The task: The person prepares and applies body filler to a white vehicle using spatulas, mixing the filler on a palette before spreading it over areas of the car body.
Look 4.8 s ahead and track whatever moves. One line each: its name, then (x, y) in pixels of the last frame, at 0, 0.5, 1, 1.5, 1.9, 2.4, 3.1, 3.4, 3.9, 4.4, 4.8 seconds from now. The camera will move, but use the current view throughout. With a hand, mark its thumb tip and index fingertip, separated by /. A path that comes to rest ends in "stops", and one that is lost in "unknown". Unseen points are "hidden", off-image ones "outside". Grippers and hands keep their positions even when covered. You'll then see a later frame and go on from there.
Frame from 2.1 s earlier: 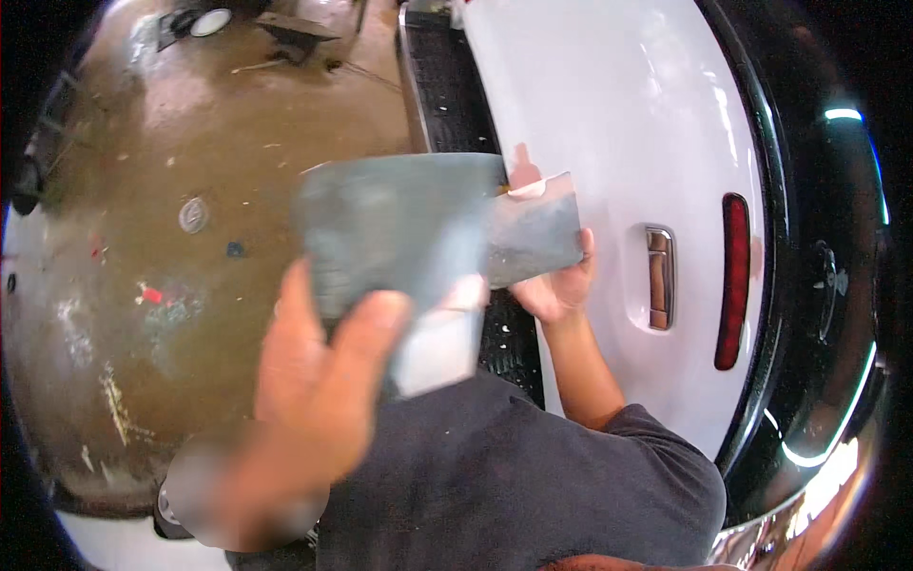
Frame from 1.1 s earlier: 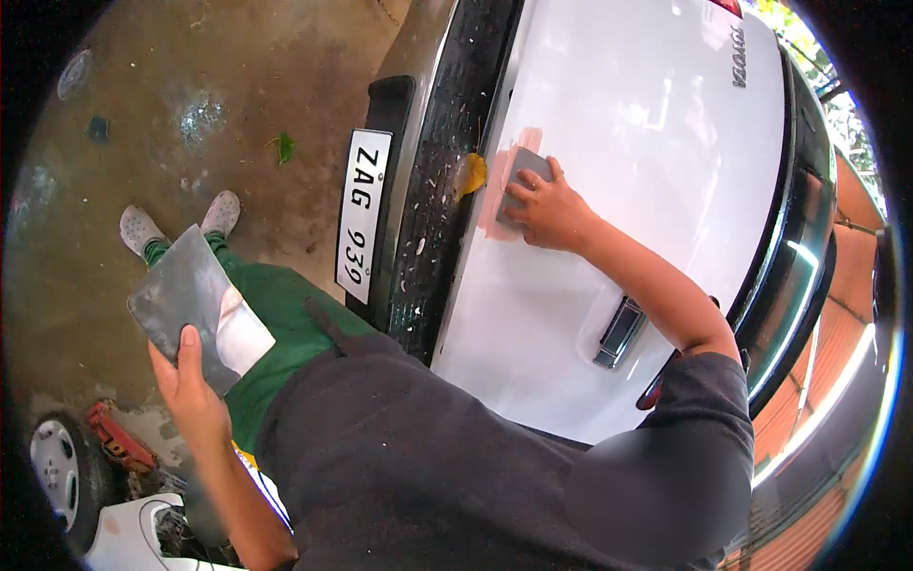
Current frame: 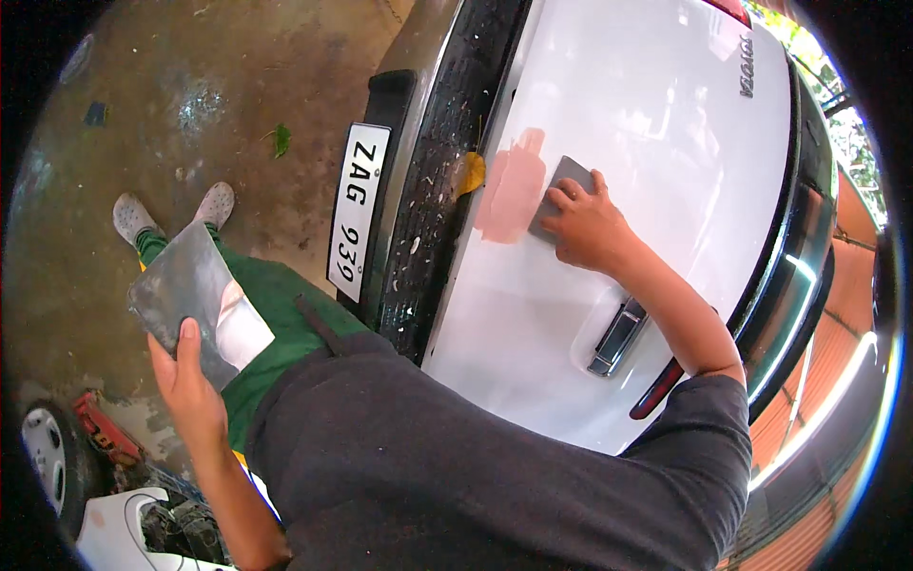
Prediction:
dark metal putty palette: (200, 304) (271, 257) (236, 247) (184, 296) (96, 320) hidden hidden outside (643, 76) (699, 125) (715, 132)
light metal filler spreader: (565, 200) (444, 250) (525, 212) (560, 189) (550, 271) (182, 505) outside (673, 49) (617, 184) (760, 140) (750, 152)
left hand: (179, 322)/(170, 297) (238, 269)/(234, 241) (206, 264)/(206, 232) (152, 315)/(154, 281) (68, 358)/(62, 299) unknown
right hand: (568, 245)/(551, 226) (464, 327)/(426, 248) (517, 263)/(498, 228) (561, 230)/(550, 212) (590, 347)/(514, 222) unknown

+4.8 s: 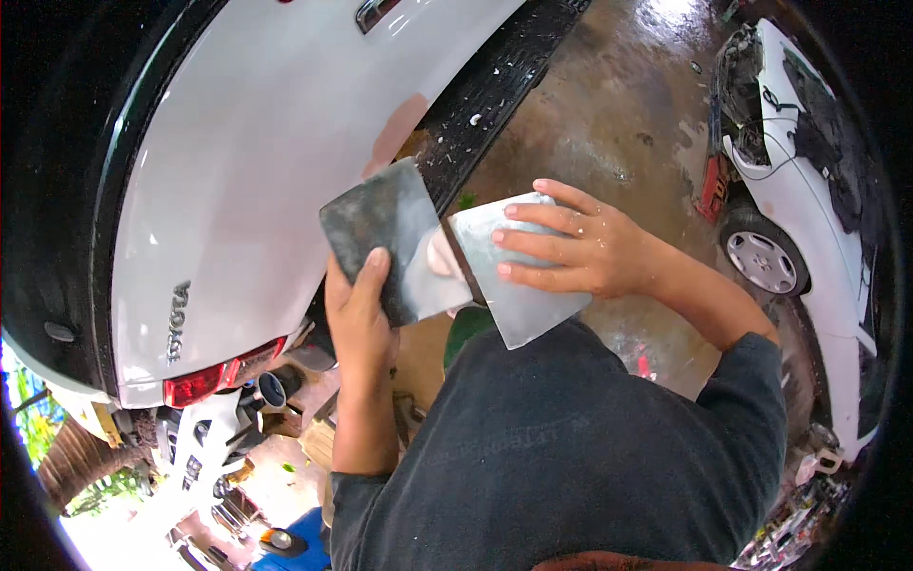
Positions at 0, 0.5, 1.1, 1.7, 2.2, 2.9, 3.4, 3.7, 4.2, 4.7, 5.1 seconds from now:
dark metal putty palette: (395, 243) (191, 276) (211, 278) (184, 298) (180, 306) (176, 304) (190, 289) (206, 273) (324, 197) (334, 196) (324, 194)
light metal filler spreader: (519, 268) (469, 196) (399, 174) (390, 174) (384, 176) (375, 182) (371, 183) (370, 186) (390, 265) (392, 270) (386, 258)
left hand: (375, 254)/(355, 220) (174, 288)/(152, 259) (201, 273)/(179, 245) (173, 283)/(151, 264) (167, 281)/(148, 270) (168, 282)/(144, 272) (190, 271)/(158, 259) (198, 267)/(177, 237) (308, 203)/(305, 178) (331, 209)/(319, 182) (317, 210)/(294, 185)
right hand: (549, 270)/(515, 268) (466, 217)/(459, 208) (396, 189)/(410, 167) (383, 193)/(399, 165) (377, 200)/(394, 169) (369, 208)/(386, 177) (369, 214)/(384, 180) (369, 216)/(382, 183) (415, 269)/(405, 246) (409, 282)/(394, 267) (402, 269)/(388, 249)

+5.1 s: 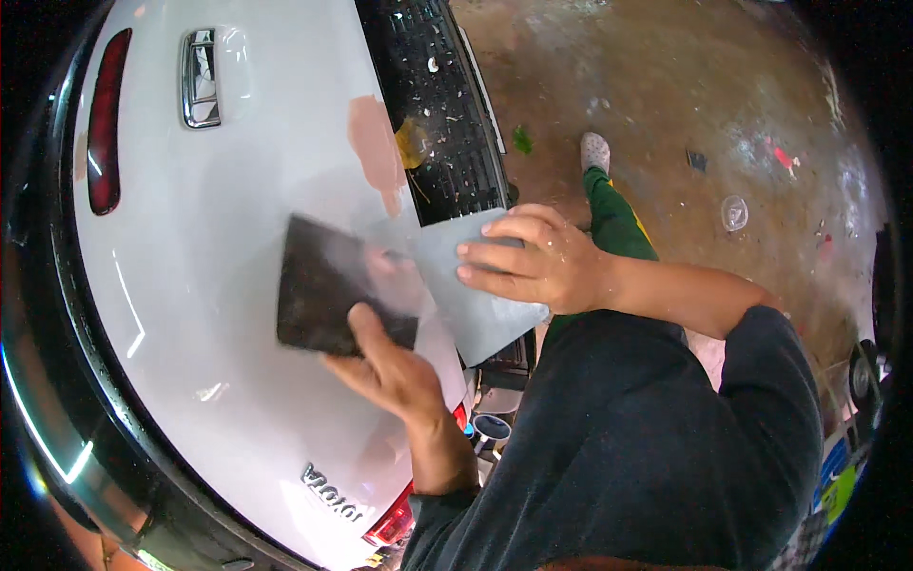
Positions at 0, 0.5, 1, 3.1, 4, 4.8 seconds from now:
dark metal putty palette: (347, 288) (264, 431) (265, 440) (450, 230) (419, 273) (265, 429)
light metal filler spreader: (479, 284) (427, 149) (407, 158) (514, 230) (559, 304) (436, 126)
left hand: (352, 314)/(312, 307) (265, 447)/(230, 427) (262, 461)/(235, 451) (423, 249)/(417, 214) (410, 283)/(398, 246) (260, 445)/(237, 424)
right hand: (508, 279)/(472, 274) (441, 170)/(433, 144) (420, 177)/(410, 145) (556, 293)/(514, 229) (600, 301)/(555, 311) (448, 149)/(444, 130)

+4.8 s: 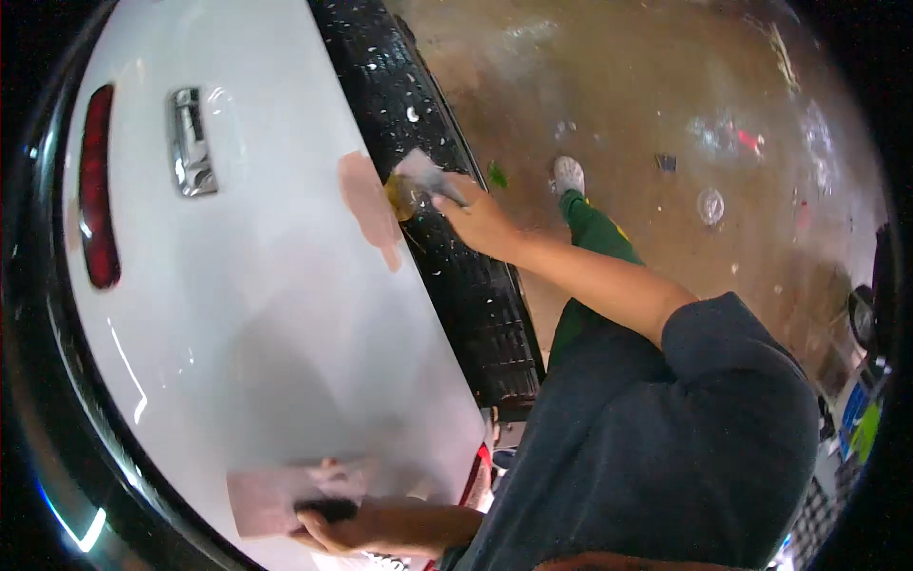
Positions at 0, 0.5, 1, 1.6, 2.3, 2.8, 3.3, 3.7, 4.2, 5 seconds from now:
dark metal putty palette: (297, 498) (339, 519) (356, 511) (357, 509) (359, 514) (362, 515) (356, 522) (298, 516) (457, 278) (244, 497)
light metal filler spreader: (425, 177) (389, 180) (367, 185) (371, 179) (360, 167) (370, 191) (398, 254) (441, 267) (558, 318) (514, 221)
left hand: (295, 515)/(265, 496) (299, 518)/(286, 526) (302, 531)/(287, 515) (302, 529)/(300, 515) (294, 541)/(290, 515) (292, 531)/(294, 514) (295, 525)/(289, 528) (296, 486)/(284, 499) (443, 293)/(430, 261) (244, 516)/(206, 493)
right hand: (440, 199)/(433, 180) (402, 192)/(393, 175) (390, 203)/(380, 180) (397, 198)/(387, 174) (384, 186)/(372, 160) (395, 213)/(376, 184) (428, 280)/(402, 246) (474, 291)/(452, 264) (581, 337)/(541, 317) (524, 241)/(504, 226)

